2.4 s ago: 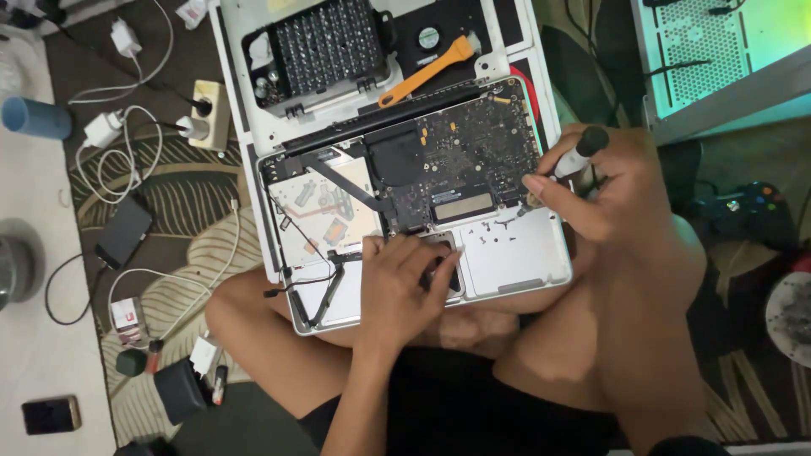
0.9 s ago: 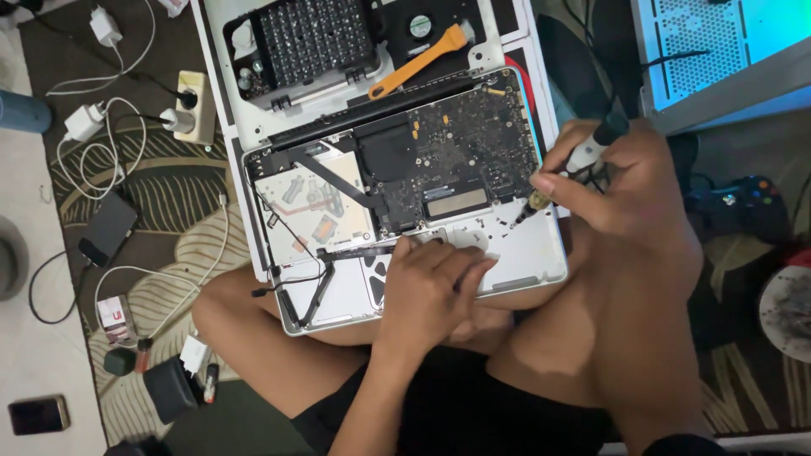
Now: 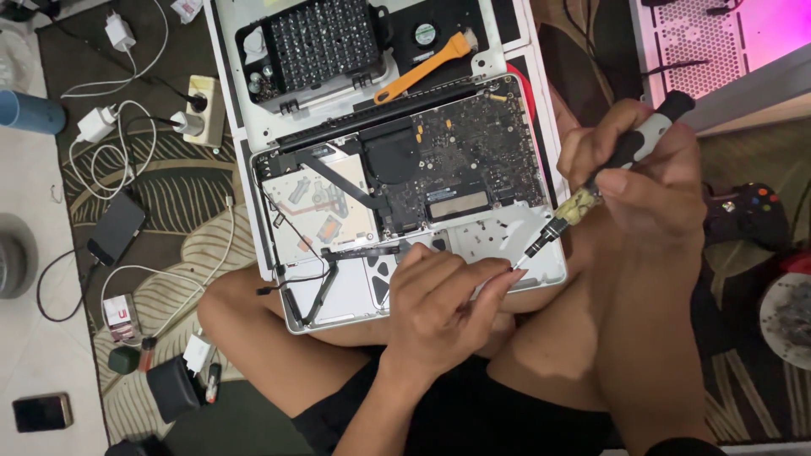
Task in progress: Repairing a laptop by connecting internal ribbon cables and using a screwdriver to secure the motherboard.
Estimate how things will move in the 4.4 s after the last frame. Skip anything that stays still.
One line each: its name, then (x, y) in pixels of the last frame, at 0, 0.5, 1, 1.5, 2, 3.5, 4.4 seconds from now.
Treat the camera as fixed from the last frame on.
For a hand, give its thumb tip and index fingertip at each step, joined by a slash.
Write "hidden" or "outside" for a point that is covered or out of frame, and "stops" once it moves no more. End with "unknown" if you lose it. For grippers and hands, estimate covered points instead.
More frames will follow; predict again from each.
black and grey precision screwdriver: (601, 181) (602, 181) (596, 177) (582, 172) (562, 162) (587, 150) (580, 171)
left hand: (511, 270)/(506, 272) (511, 270)/(501, 272) (502, 261)/(487, 279) (494, 263)/(486, 283) (477, 265)/(479, 277) (446, 231)/(456, 252) (458, 234)/(466, 250)
right hand: (611, 183)/(606, 158) (605, 186)/(599, 163) (606, 180)/(602, 154) (589, 174)/(579, 154) (572, 158)/(580, 116) (608, 160)/(724, 58) (579, 182)/(712, 83)

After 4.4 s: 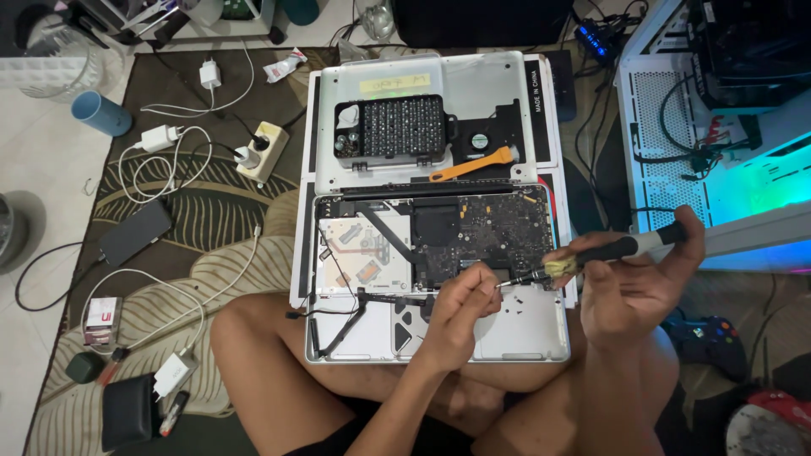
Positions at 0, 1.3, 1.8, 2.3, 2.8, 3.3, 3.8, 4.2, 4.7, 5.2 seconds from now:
black and grey precision screwdriver: (593, 256) (587, 248) (577, 244) (560, 244) (570, 240) (573, 240) (576, 245) (578, 252) (574, 258) (561, 265)
left hand: (490, 289)/(494, 304) (492, 294)/(493, 296) (483, 288)/(485, 292) (502, 284)/(498, 285) (502, 298)/(502, 258) (497, 284)/(496, 278) (494, 285)/(488, 287) (489, 280)/(482, 284) stops
right hand: (592, 263)/(685, 213) (580, 245)/(658, 203) (575, 254)/(653, 194) (554, 253)/(629, 195) (570, 245)/(655, 193) (573, 247)/(659, 194) (565, 254)/(655, 202) (561, 261)/(663, 214) (554, 269)/(647, 227) (540, 273)/(631, 241)

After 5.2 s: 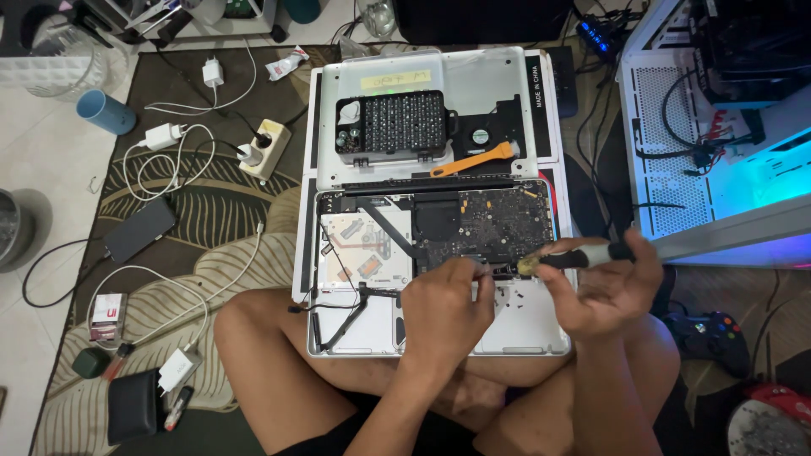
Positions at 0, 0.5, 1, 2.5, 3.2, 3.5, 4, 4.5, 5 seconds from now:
black and grey precision screwdriver: (561, 260) (543, 265) (552, 261) (576, 245) (574, 237) (572, 238) (564, 238) (555, 244) (553, 244)
left hand: (478, 276)/(477, 277) (471, 276)/(476, 274) (479, 275)/(478, 276) (493, 273)/(467, 244) (509, 278)/(507, 262) (511, 278)/(508, 265) (511, 279)/(508, 267) (519, 278)/(510, 269) (519, 269)/(512, 266)
right hand: (540, 269)/(631, 235) (518, 281)/(604, 243) (531, 275)/(625, 234) (554, 256)/(651, 218) (559, 245)/(620, 206) (555, 249)/(613, 209) (548, 247)/(599, 211) (538, 254)/(585, 212) (539, 255)/(583, 212)

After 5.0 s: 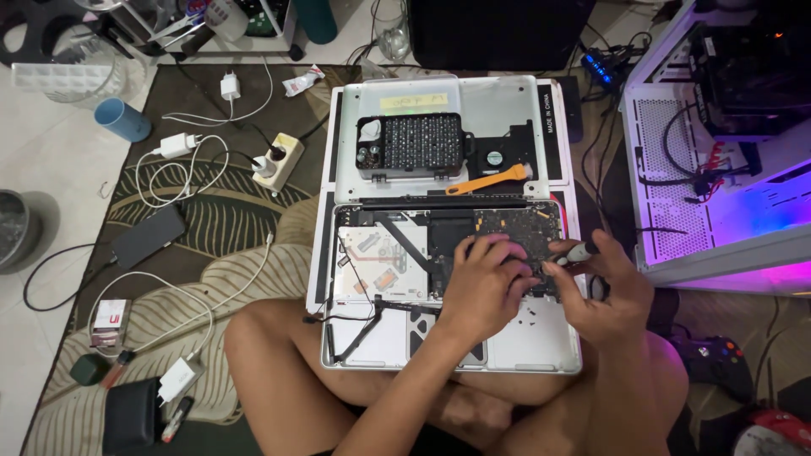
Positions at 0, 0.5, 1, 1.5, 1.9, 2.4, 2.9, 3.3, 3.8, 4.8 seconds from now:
black and grey precision screwdriver: (569, 256) (570, 259) (569, 261) (568, 266) (563, 264) (578, 268) (579, 265) (581, 271) (573, 266) (575, 263)
right hand: (554, 267)/(600, 226) (547, 268)/(590, 236) (551, 266)/(587, 247) (556, 273)/(573, 256) (551, 271)/(565, 258) (561, 269)/(592, 259) (564, 274)/(591, 260) (563, 271)/(603, 259) (555, 270)/(584, 253) (552, 268)/(585, 253)

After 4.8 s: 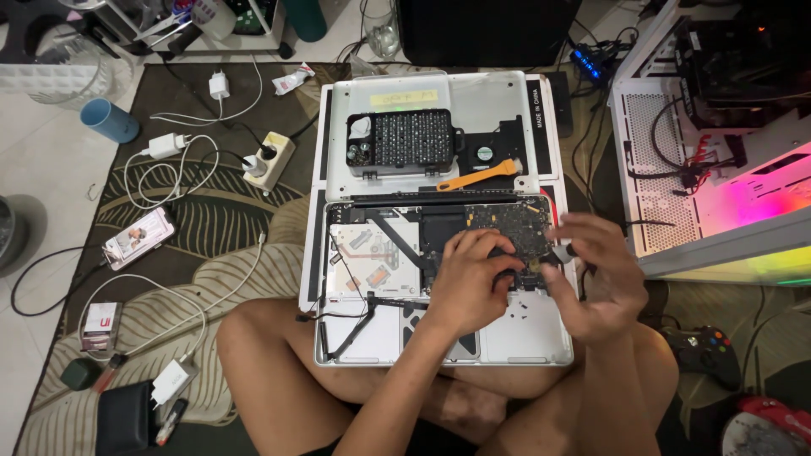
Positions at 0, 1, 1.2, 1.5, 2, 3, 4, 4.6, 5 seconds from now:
right hand: (537, 260)/(568, 244) (543, 263)/(574, 250) (538, 264)/(570, 253) (545, 257)/(575, 253) (542, 259)/(573, 249) (543, 260)/(577, 251) (556, 260)/(593, 250) stops

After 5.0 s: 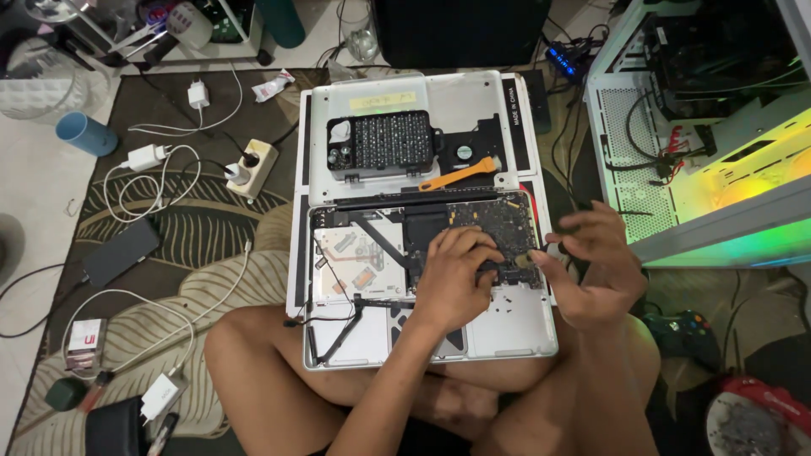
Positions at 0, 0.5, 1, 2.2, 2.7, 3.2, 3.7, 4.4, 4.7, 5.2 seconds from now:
black and grey precision screwdriver: (549, 253) (532, 251) (534, 251) (531, 246) (529, 248) (515, 247) (538, 246) (539, 248) (533, 253) (538, 247)
right hand: (530, 254)/(561, 246) (511, 254)/(540, 245) (513, 257)/(540, 245) (515, 253)/(535, 242) (507, 256)/(537, 247) (489, 253)/(518, 240) (526, 255)/(548, 237) (520, 252)/(546, 241) (512, 257)/(538, 246) (523, 248)/(546, 239)

